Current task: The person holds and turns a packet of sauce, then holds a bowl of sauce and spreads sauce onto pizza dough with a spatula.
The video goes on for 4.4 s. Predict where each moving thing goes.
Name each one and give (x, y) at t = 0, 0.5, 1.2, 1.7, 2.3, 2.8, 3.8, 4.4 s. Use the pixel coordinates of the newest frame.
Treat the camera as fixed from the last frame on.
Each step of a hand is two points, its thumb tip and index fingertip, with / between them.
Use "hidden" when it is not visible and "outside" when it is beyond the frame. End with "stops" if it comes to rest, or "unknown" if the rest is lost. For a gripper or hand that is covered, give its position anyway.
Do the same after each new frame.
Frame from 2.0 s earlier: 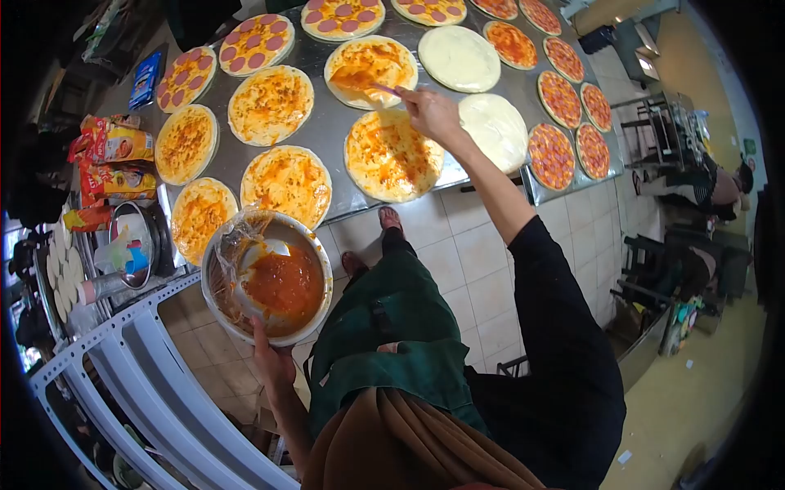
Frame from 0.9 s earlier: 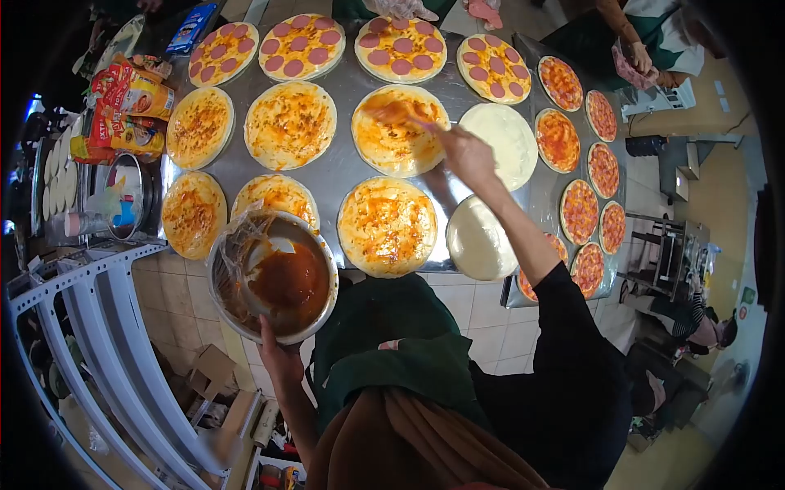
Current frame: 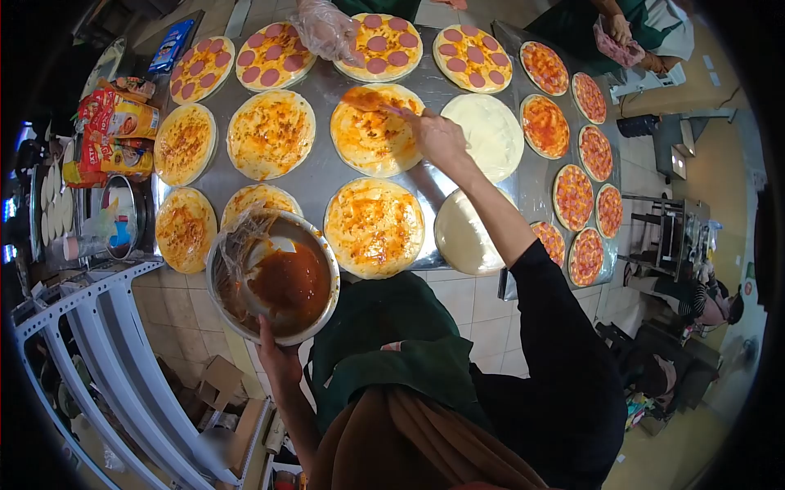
spatula with pink handle: (391, 109) (452, 118) (445, 121) (374, 131) (448, 113) (461, 169) (452, 174) (425, 175)
right hand: (424, 127)/(407, 112) (478, 137)/(468, 124) (470, 140)/(460, 125) (407, 142)/(393, 126) (477, 133)/(461, 117) (488, 197)/(477, 175) (470, 208)/(466, 194) (463, 201)/(450, 183)

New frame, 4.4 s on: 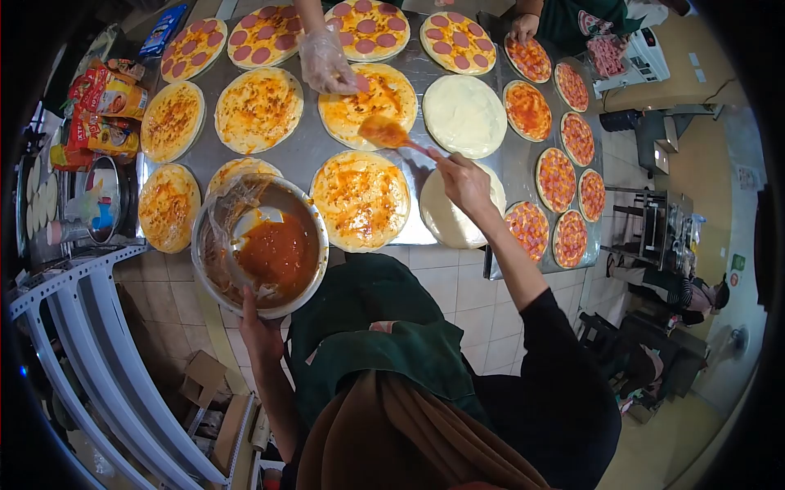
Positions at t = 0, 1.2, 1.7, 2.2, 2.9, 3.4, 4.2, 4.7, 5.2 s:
steel bowl of red sauce: (260, 246) (261, 242) (264, 241) (263, 252) (248, 257) (310, 265) (435, 199) (394, 230) (384, 239)
spatula with pink handle: (411, 145) (412, 142) (437, 120) (451, 96) (423, 192) (364, 294) (514, 209) (488, 152) (496, 117)
left hand: (244, 290)/(249, 277) (246, 284)/(251, 273) (248, 285)/(253, 275) (247, 294)/(250, 284) (228, 301)/(235, 284) (275, 302)/(266, 278) (404, 221)/(402, 214) (380, 266)/(369, 260) (374, 279)/(362, 270)
right hand: (448, 170)/(436, 152) (455, 162)/(435, 143) (472, 141)/(460, 125) (480, 118)/(464, 99) (448, 218)/(446, 204) (423, 309)/(398, 291) (541, 228)/(525, 232) (514, 173)/(506, 159) (513, 144)/(508, 127)

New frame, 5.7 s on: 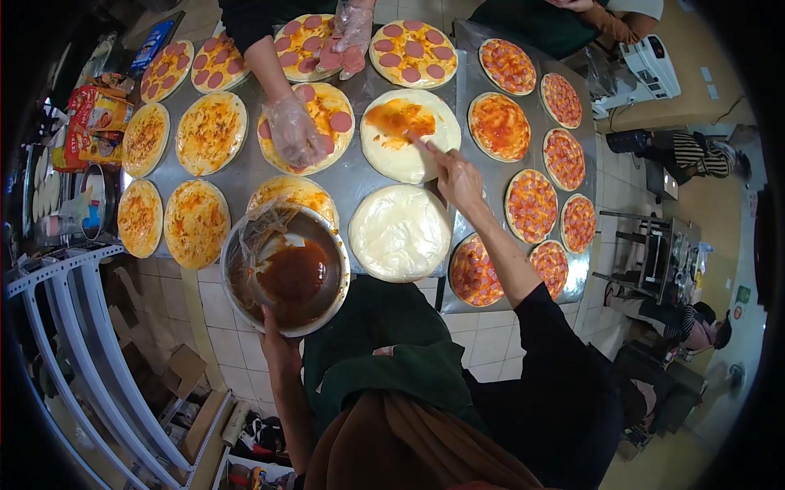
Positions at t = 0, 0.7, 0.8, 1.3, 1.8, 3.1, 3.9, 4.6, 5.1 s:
steel bowl of red sauce: (286, 269) (294, 265) (296, 264) (295, 268) (304, 266) (307, 260) (293, 271) stops
spatula with pink handle: (415, 138) (444, 128) (445, 132) (478, 134) (466, 142) (454, 168) (404, 172) (448, 121) (407, 132)
left hand: (263, 308)/(263, 296) (268, 302)/(270, 293) (270, 301)/(272, 293) (270, 307)/(272, 296) (279, 304)/(280, 293) (280, 297)/(279, 286) (270, 309)/(271, 299) (273, 313)/(274, 304) (275, 314)/(274, 304)
right hand: (446, 168)/(431, 148) (472, 161)/(463, 139) (473, 163)/(464, 142) (501, 169)/(495, 150) (493, 174)/(485, 155) (477, 198)/(471, 181) (439, 192)/(426, 179) (467, 148)/(460, 126) (435, 157)/(424, 140)

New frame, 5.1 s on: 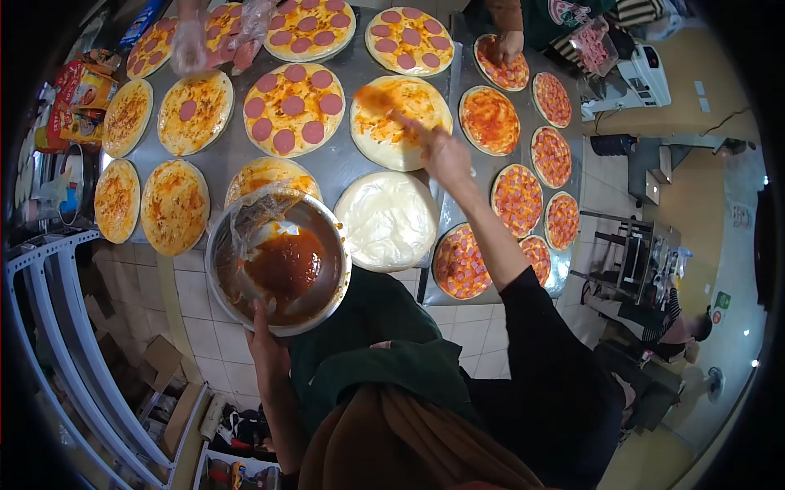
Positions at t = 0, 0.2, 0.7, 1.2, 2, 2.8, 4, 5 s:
steel bowl of red sauce: (278, 262) (275, 263) (278, 266) (284, 234) (331, 203) (286, 234) (285, 235) (273, 245)
spatula with pink handle: (400, 118) (409, 128) (388, 138) (402, 215) (405, 238) (452, 131) (455, 152) (423, 155)
left hand: (256, 303)/(254, 293) (255, 306)/(254, 295) (255, 307)/(253, 297) (261, 278)/(255, 269) (293, 235)/(298, 226) (262, 275)/(266, 265) (259, 276)/(263, 267) (251, 288)/(253, 278)
right hand: (427, 145)/(417, 127) (435, 148)/(424, 130) (427, 148)/(414, 135) (458, 225)/(441, 210) (445, 252)/(424, 258) (486, 159)/(474, 140) (494, 175)/(480, 158) (460, 170)/(450, 158)

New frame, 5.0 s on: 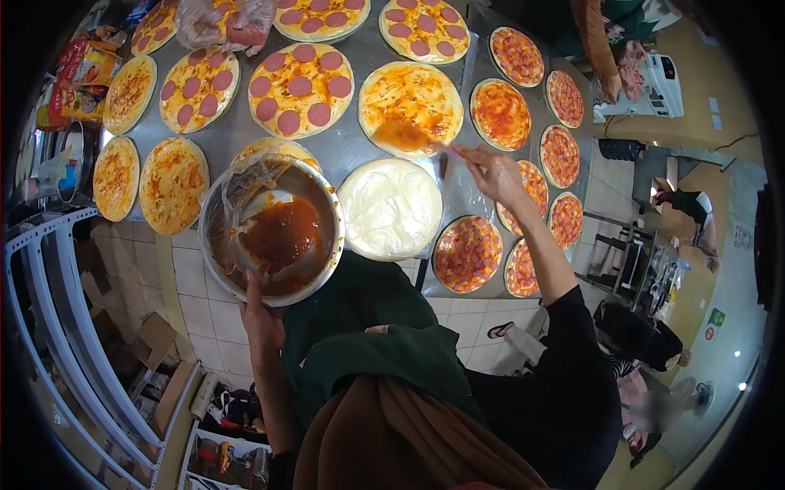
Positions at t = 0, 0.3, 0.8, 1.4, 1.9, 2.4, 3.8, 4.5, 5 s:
spatula with pink handle: (432, 145) (418, 149) (421, 96) (432, 95) (462, 103) (464, 106) (466, 168) (441, 161) (477, 159)
right hand: (468, 163)/(458, 150) (455, 162)/(444, 147) (457, 120)/(444, 105) (465, 126)/(450, 104) (485, 133)/(477, 109) (491, 142)/(480, 118) (489, 201)/(484, 181) (484, 187)/(465, 167) (510, 184)/(498, 167)

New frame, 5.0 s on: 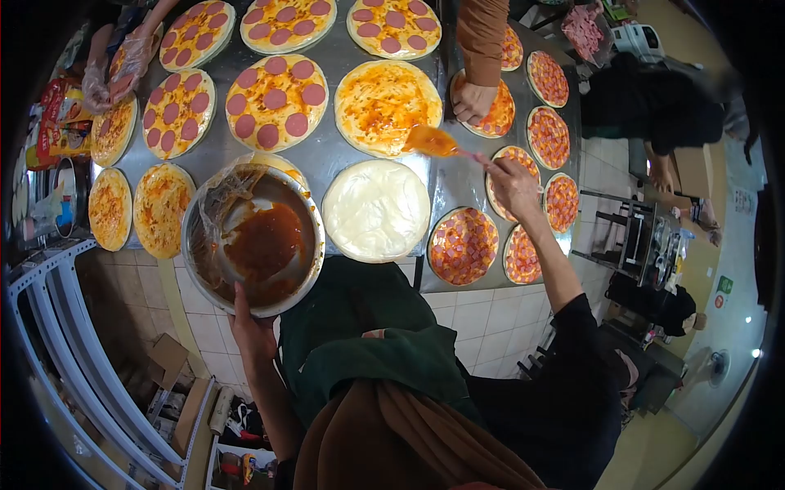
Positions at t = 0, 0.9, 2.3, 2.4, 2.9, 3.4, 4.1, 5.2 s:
steel bowl of red sauce: (253, 240) (251, 247) (269, 184) (279, 177) (306, 180) (257, 199) (231, 242) (227, 261)
spatula with pink handle: (459, 151) (411, 119) (333, 177) (340, 209) (365, 225) (431, 218) (401, 231) (413, 251)
left hand: (234, 285)/(235, 273) (236, 291)/(237, 280) (242, 230)/(229, 210) (252, 221)/(232, 202) (266, 217)/(275, 202) (234, 244)/(239, 232) (218, 290)/(223, 273) (205, 306)/(212, 286)
right hand: (495, 172)/(481, 156) (450, 146)/(439, 131) (401, 183)/(365, 167) (400, 210)/(370, 202) (406, 235)/(391, 240) (461, 243)/(448, 238) (425, 257)/(416, 241) (423, 283)/(421, 270)

